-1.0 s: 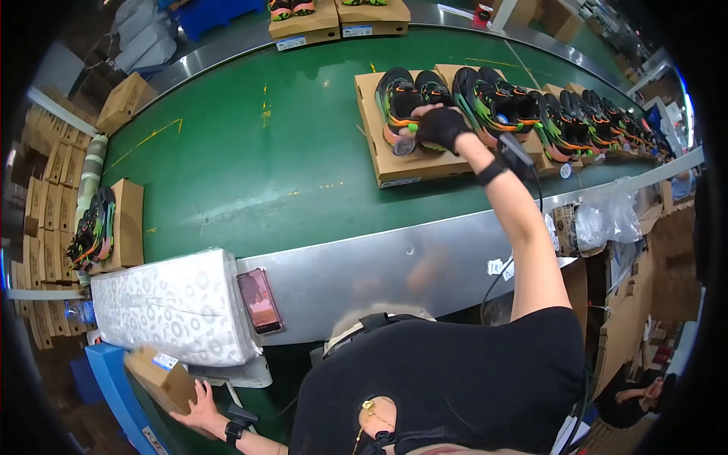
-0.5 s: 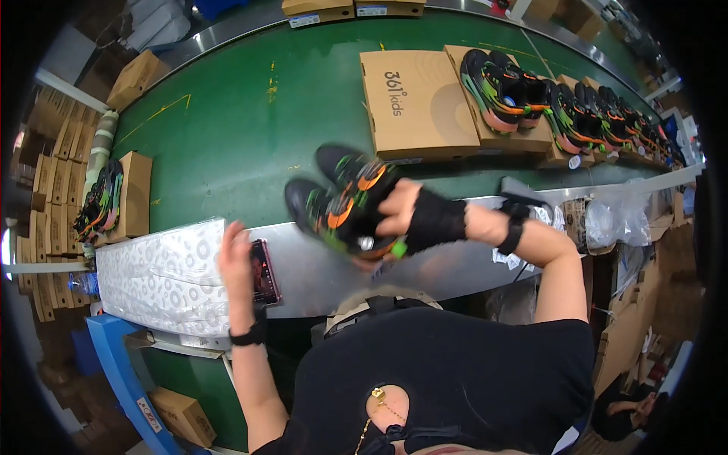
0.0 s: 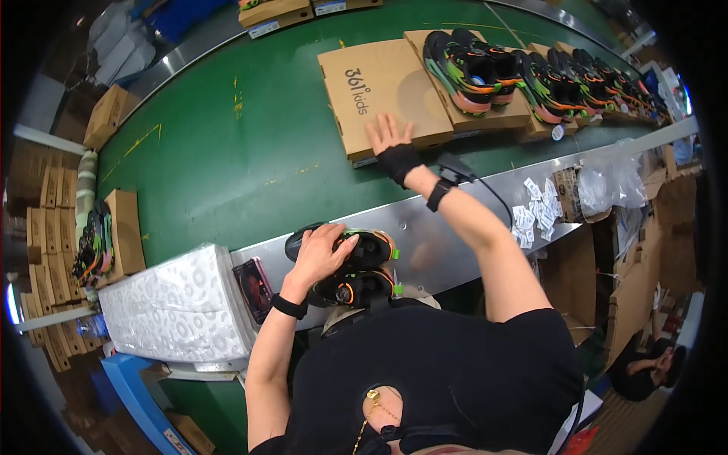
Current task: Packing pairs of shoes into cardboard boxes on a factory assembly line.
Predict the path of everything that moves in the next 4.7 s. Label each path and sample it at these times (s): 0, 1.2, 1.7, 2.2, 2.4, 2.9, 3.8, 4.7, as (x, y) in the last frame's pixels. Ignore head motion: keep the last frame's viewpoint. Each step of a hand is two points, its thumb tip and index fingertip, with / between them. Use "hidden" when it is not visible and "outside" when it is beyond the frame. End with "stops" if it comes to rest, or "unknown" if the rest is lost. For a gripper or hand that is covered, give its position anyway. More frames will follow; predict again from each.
361 kids cardboard shoebox: (382, 97) (335, 136) stops
patterned white tissue paper sheet: (173, 305) (173, 305) (169, 317) (164, 324) (140, 315) (200, 202) (314, 121) (266, 145)
small white desiccant packet: hidden hidden (474, 211) (294, 150) (242, 211) hidden hidden hidden
left hand: (350, 239)/(341, 224) (253, 242)/(245, 234) (209, 317)/(194, 316) (133, 353)/(136, 352) (108, 333)/(112, 324) (296, 107)/(272, 88) (195, 211)/(195, 211) (236, 169)/(242, 160)
right hand: (376, 145)/(370, 128) (473, 193)/(480, 184) (472, 203)/(476, 191) (299, 138)/(300, 135) (268, 146)/(268, 147) (364, 94)/(364, 95) (383, 292)/(380, 284) (254, 223)/(256, 213)

